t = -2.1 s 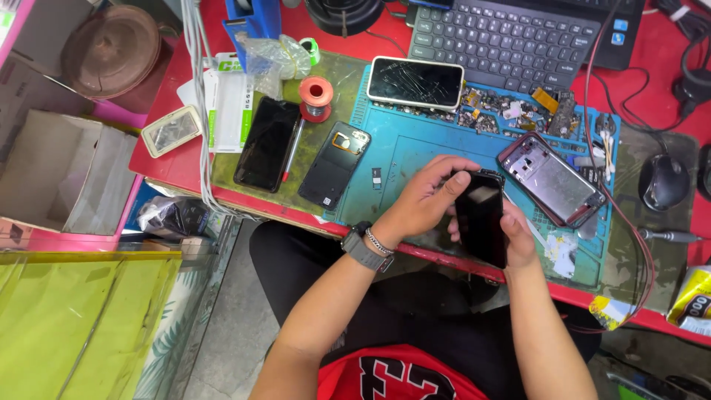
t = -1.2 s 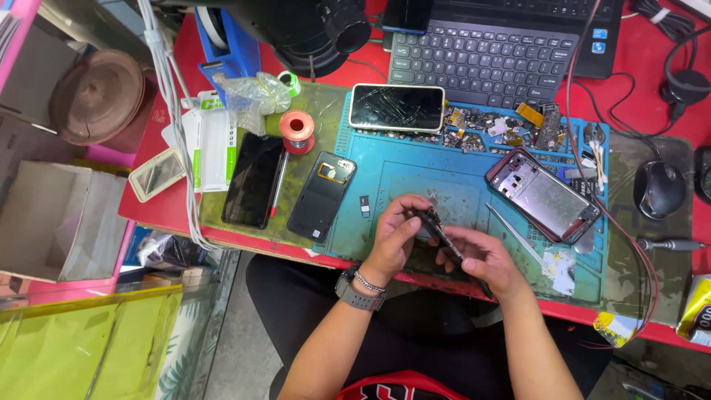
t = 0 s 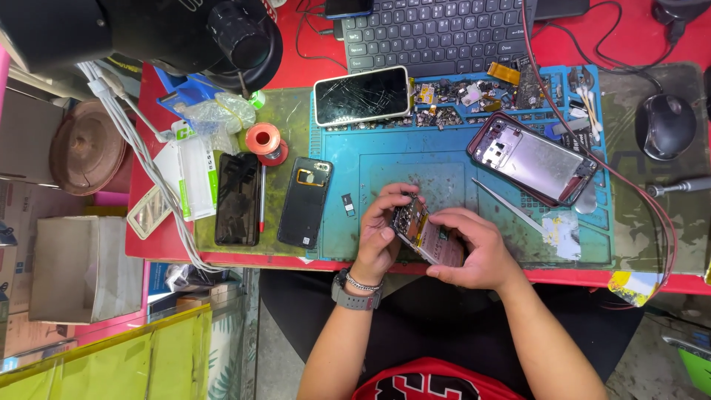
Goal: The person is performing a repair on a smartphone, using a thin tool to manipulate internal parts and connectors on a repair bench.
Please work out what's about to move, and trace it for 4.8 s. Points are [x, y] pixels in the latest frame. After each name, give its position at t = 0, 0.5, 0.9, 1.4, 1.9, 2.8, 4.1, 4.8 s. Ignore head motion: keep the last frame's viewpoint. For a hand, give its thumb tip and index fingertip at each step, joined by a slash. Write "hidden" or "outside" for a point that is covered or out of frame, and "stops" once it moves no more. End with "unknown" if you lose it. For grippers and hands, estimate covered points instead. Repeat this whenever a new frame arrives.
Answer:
opened smartphone with exposed battery and board: [430, 236] [428, 237] [426, 236] [434, 241] [461, 263] [480, 268] [463, 263] [461, 250]
left hand: [390, 232]/[408, 202] [393, 235]/[410, 204] [397, 233]/[412, 203] [419, 265]/[419, 198] [438, 285]/[438, 251] [443, 296]/[442, 270] [437, 281]/[441, 260] [436, 264]/[434, 241]
right hand: [425, 272]/[431, 218] [423, 275]/[438, 202] [422, 275]/[438, 202] [424, 282]/[458, 207] [446, 272]/[482, 219] [520, 235]/[489, 239] [454, 241]/[487, 233] [426, 262]/[484, 221]

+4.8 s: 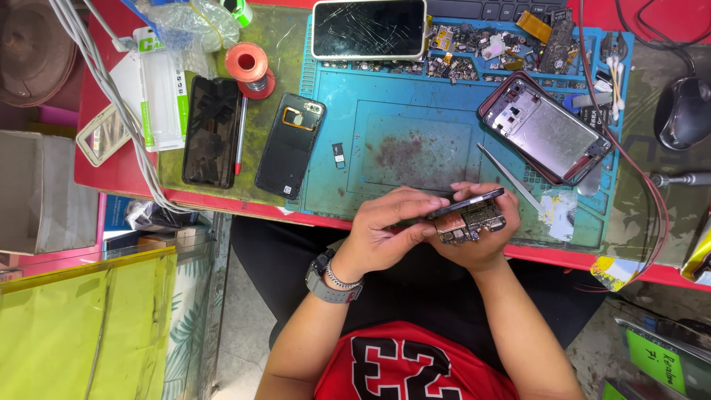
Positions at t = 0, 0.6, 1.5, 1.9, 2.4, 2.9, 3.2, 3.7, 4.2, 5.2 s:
opened smartphone with exposed battery and board: [465, 217] [464, 207] [463, 202] [464, 202] [464, 203] [464, 204] [463, 212] [466, 217] stops
right hand: [421, 226]/[493, 189] [426, 217]/[501, 184] [432, 213]/[501, 180] [434, 211]/[503, 181] [431, 211]/[501, 181] [430, 213]/[501, 181] [418, 224]/[488, 183] [417, 230]/[498, 186] [420, 224]/[501, 187] [421, 230]/[493, 184]

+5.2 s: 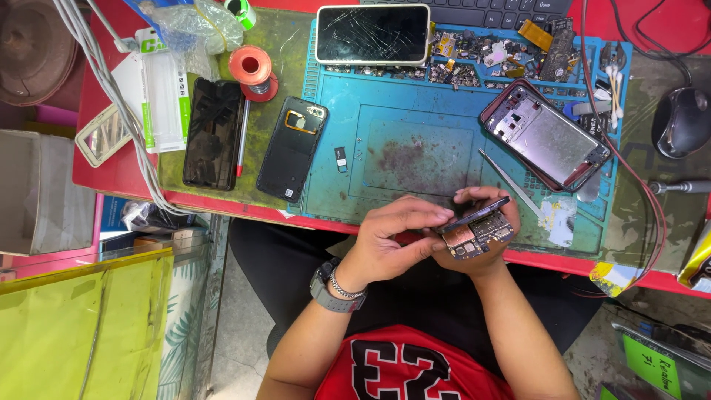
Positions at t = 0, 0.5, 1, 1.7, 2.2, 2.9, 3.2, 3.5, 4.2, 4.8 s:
opened smartphone with exposed battery and board: [473, 226] [489, 225] [488, 224] [459, 207] [448, 183] [531, 186] [525, 186] [481, 194] [435, 233] [437, 242]
left hand: [447, 245]/[446, 220] [457, 251]/[459, 229] [456, 247]/[457, 226] [440, 221]/[439, 203] [414, 197]/[416, 181] [423, 197]/[432, 184] [423, 197]/[433, 184] [421, 202]/[427, 170] [423, 258]/[414, 215] [422, 262]/[415, 243]
right hand: [423, 235]/[496, 189] [435, 266]/[478, 182] [436, 266]/[495, 186] [423, 220]/[493, 177] [421, 211]/[489, 168] [573, 209]/[498, 180] [564, 207]/[494, 172] [489, 228]/[478, 165] [436, 276]/[423, 207] [434, 279]/[417, 214]

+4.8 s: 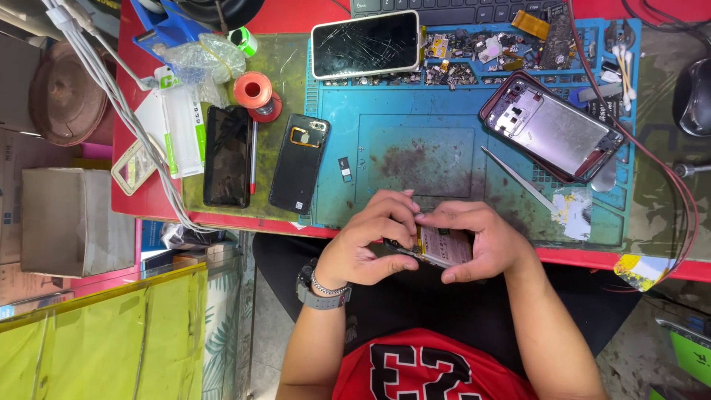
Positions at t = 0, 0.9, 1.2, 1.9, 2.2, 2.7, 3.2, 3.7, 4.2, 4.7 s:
opened smartphone with exposed battery and board: [438, 244] [428, 235] [423, 234] [418, 233] [419, 234] [417, 230] [412, 231] [413, 231] [412, 231] [493, 207]
left hand: [420, 265]/[412, 247] [384, 232]/[384, 201] [381, 235]/[388, 208] [383, 241]/[388, 211] [388, 242]/[400, 212] [381, 233]/[391, 204] [378, 239]/[385, 203] [381, 236]/[386, 204] [391, 236]/[394, 196] [391, 208]/[393, 168]
right hand: [440, 281]/[419, 217] [435, 283]/[420, 199] [426, 282]/[417, 197] [422, 283]/[415, 199] [420, 282]/[414, 199] [420, 277]/[415, 195] [412, 276]/[410, 196] [412, 270]/[409, 212] [409, 268]/[407, 208] [525, 249]/[462, 184]

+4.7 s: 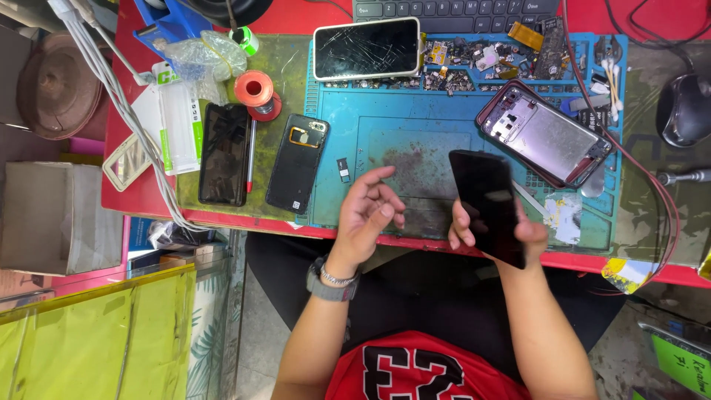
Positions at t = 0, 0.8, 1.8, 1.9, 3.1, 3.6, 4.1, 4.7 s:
opened smartphone with exposed battery and board: [489, 208] [430, 237] [427, 234] [419, 229] [404, 228] [412, 227] [437, 191] [441, 198]
left hand: [389, 207]/[391, 169] [411, 251]/[405, 187] [407, 231]/[398, 213] [394, 213]/[391, 202] [390, 202]/[383, 197] [395, 221]/[384, 214] [402, 191]/[391, 167] [417, 174]/[412, 172]
right hand: [519, 248]/[459, 185] [453, 273]/[422, 213] [433, 257]/[409, 209] [439, 236]/[410, 203] [500, 206]/[480, 187] [426, 253]/[418, 199] [438, 222]/[456, 177] [435, 227]/[454, 191]

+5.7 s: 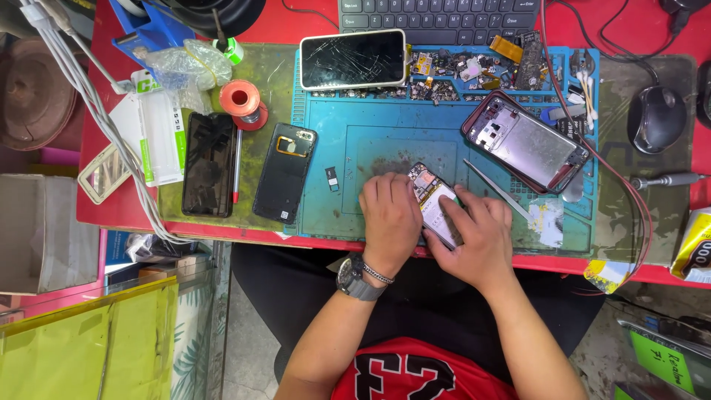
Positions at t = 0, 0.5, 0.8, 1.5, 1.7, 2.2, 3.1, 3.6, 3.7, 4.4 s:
tiny phone camera module: hidden hidden [391, 189] [376, 207] [376, 206] [400, 180] [406, 177] [408, 176] [408, 176] hidden
left hand: [409, 183]/[407, 185] [410, 182]/[407, 184] [400, 181]/[400, 172] [361, 191]/[368, 183] [375, 212]/[380, 198] [399, 183]/[399, 177] [403, 179]/[407, 174] [407, 179]/[405, 176] stops

